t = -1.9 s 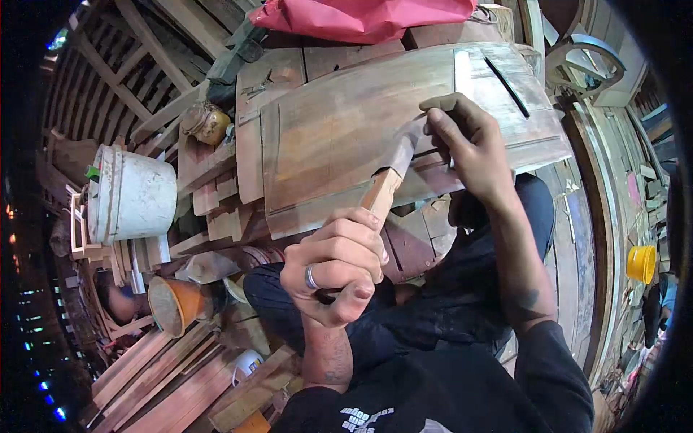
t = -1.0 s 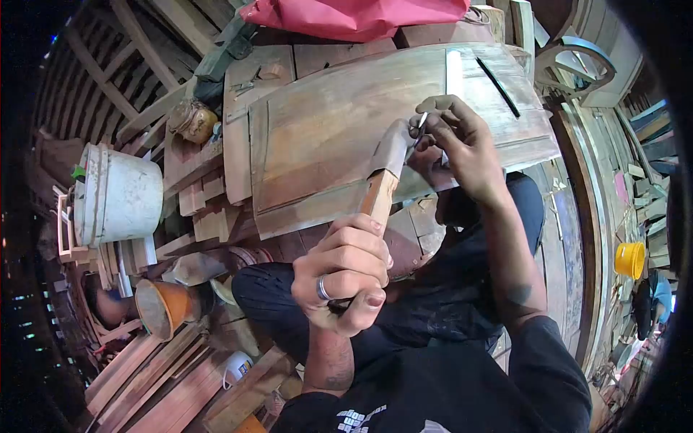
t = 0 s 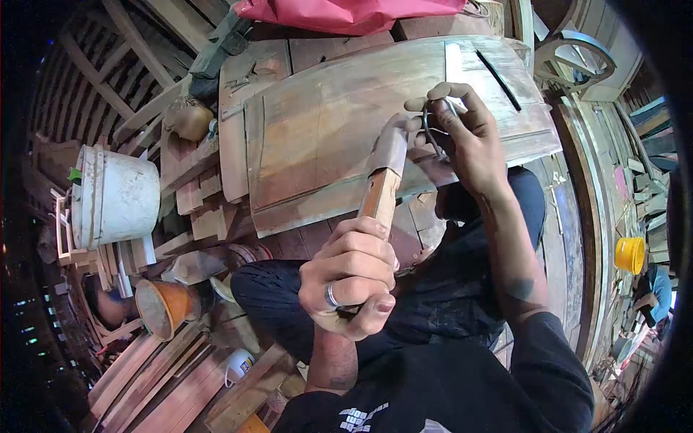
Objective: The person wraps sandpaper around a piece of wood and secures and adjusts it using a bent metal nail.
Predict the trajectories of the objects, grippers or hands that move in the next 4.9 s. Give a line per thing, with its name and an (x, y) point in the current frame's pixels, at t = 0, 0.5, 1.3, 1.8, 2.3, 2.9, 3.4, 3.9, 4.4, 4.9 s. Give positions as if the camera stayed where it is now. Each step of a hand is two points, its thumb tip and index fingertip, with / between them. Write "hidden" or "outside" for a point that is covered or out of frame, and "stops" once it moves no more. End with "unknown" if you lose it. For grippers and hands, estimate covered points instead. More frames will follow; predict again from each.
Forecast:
bent metal nail: (427, 126) (422, 113) (404, 123) (392, 137) (390, 143) (385, 145) (382, 150) (391, 131) (394, 122) (394, 126)
left hand: (397, 297)/(387, 290) (397, 298)/(385, 290) (395, 299)/(385, 290) (361, 296)/(362, 288) (360, 298)/(363, 287) (360, 301)/(362, 290) (354, 300)/(358, 288) stops
right hand: (440, 102)/(429, 96) (432, 109)/(417, 102) (404, 107)/(418, 116) (391, 116)/(413, 126) (386, 124)/(413, 130) (382, 124)/(409, 132) (380, 127)/(405, 132) (388, 110)/(412, 122) (392, 105)/(416, 118) (386, 103)/(409, 116)

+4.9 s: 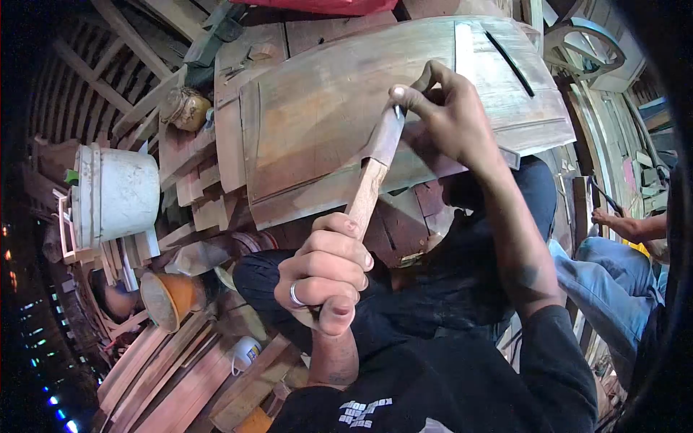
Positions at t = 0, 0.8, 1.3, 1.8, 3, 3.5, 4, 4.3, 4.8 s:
wooden stick with sandpaper-wrapped end: (366, 189) (367, 188) (365, 191) (369, 191) (364, 192) (355, 189) stops
bent metal nail: (397, 110) (395, 117) (386, 147) (388, 138) (393, 131) (379, 148) (394, 124) (389, 124) (391, 115)
left hand: (349, 310)/(357, 293) (351, 312)/(358, 291) (353, 305)/(359, 291) (359, 309)/(363, 292) (353, 305)/(358, 291) (326, 299)/(342, 289) (303, 297)/(324, 289) (304, 296)/(324, 289) (316, 298)/(334, 290)
right hand: (388, 86)/(414, 99) (393, 93)/(416, 109) (382, 122)/(414, 129) (385, 114)/(412, 121) (389, 109)/(413, 117) (376, 126)/(403, 129) (392, 101)/(415, 106) (386, 99)/(401, 105) (386, 97)/(412, 111)

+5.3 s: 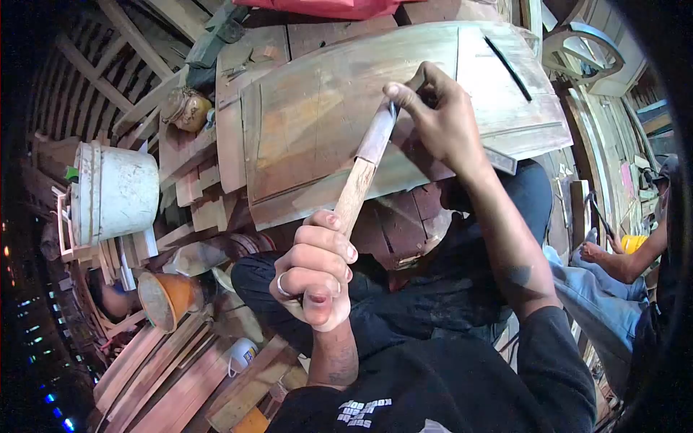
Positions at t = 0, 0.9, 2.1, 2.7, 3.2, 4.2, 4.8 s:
bent metal nail: (391, 108) (386, 118) (376, 130) (377, 131) (387, 115) stops
left hand: (316, 298)/(333, 295) (307, 296)/(330, 286) (320, 295)/(338, 284) (321, 296)/(341, 286) (327, 299)/(344, 286) (329, 294)/(343, 286) (344, 301)/(358, 290)
right hand: (387, 90)/(411, 101) (381, 92)/(408, 110) (378, 106)/(403, 118) (378, 109)/(403, 117) (386, 95)/(412, 103) (385, 97)/(410, 112) (383, 92)/(410, 115)

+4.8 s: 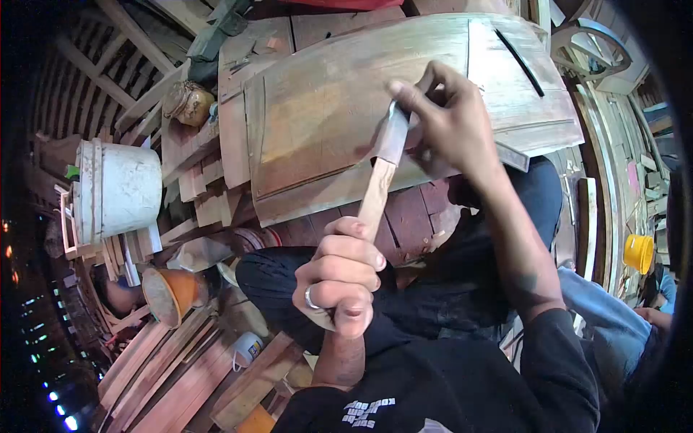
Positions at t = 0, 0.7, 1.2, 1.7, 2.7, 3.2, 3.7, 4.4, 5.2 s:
wooden stick with sandpaper-wrapped end: (376, 192) (374, 191) (372, 191) (379, 186) (410, 203) (397, 218) (323, 263) (392, 256) (394, 247)
bent metal nail: (392, 109) (381, 135) (391, 108) (414, 98) (444, 109) (449, 122) (427, 167) (448, 157) (445, 158)
left hand: (353, 306)/(367, 293) (365, 303)/(369, 292) (365, 301)/(370, 292) (342, 291)/(360, 290) (445, 304)/(429, 304) (438, 321)/(411, 322) (303, 393)/(331, 343) (415, 400)/(413, 371) (413, 367)/(400, 363)
right hand: (393, 84)/(421, 109) (380, 114)/(409, 129) (394, 93)/(419, 111) (417, 78)/(436, 97) (455, 123)/(452, 109) (464, 134)/(454, 120) (437, 178)/(430, 160) (454, 163)/(452, 157) (453, 168)/(450, 158)

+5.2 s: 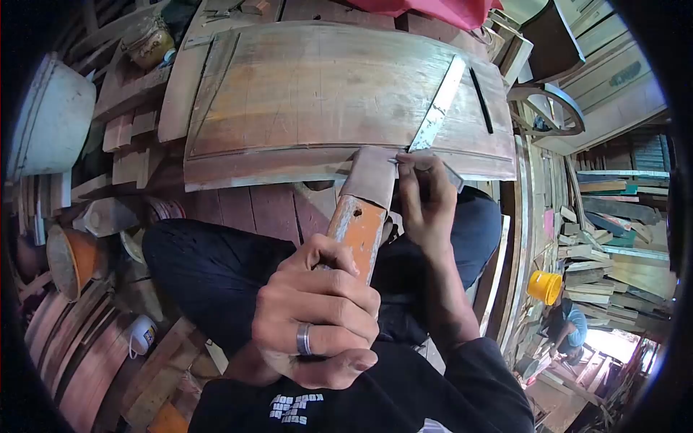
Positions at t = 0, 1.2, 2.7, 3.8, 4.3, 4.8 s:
wooden stick with sandpaper-wrapped end: (356, 226) (346, 225) (347, 225) (345, 226) (345, 225) (339, 221)
bent metal nail: (395, 160) (380, 194) (400, 167) (397, 158) (390, 177) (394, 175)
left hand: (376, 352)/(358, 350) (355, 351)/(341, 348) (366, 347)/(347, 350) (362, 348)/(343, 350) (363, 350)/(344, 349) (347, 350)/(329, 347)
right hand: (401, 170)/(401, 161) (395, 196)/(388, 190) (409, 181)/(409, 176) (406, 167)/(406, 152) (400, 184)/(402, 180) (402, 182)/(408, 179)

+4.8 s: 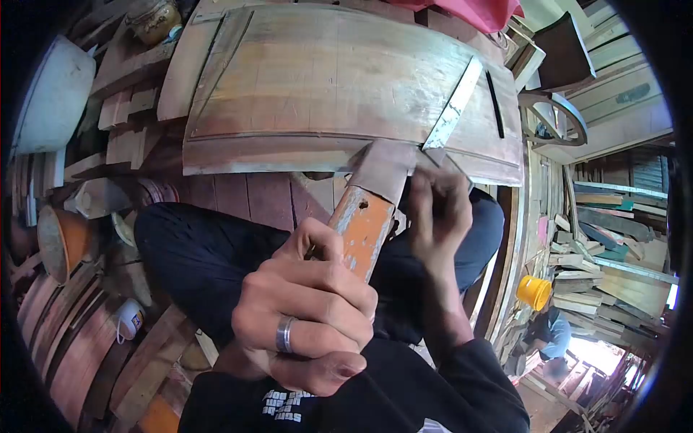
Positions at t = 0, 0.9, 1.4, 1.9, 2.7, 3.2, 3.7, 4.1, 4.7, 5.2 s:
wooden stick with sandpaper-wrapped end: (362, 220) (361, 222) (358, 222) (366, 222) (374, 228) (372, 228) (367, 224) (370, 225) stops
bent metal nail: (409, 172) (399, 186) (398, 176) (409, 169) (411, 151) (408, 150) (409, 163) (412, 155) (411, 165) (410, 152)
left hand: (366, 358)/(345, 354) (368, 351)/(347, 354) (362, 354)/(344, 352) (379, 354)/(356, 361) (380, 358)/(356, 355) stops
right hand: (417, 181)/(423, 178) (409, 192)/(415, 184) (415, 185)/(414, 177) (418, 181)/(418, 171) (419, 168)/(419, 154) (418, 167)/(416, 154) (418, 181)/(418, 168) (417, 171)/(419, 158) (419, 180)/(422, 167) (417, 174)/(418, 158)

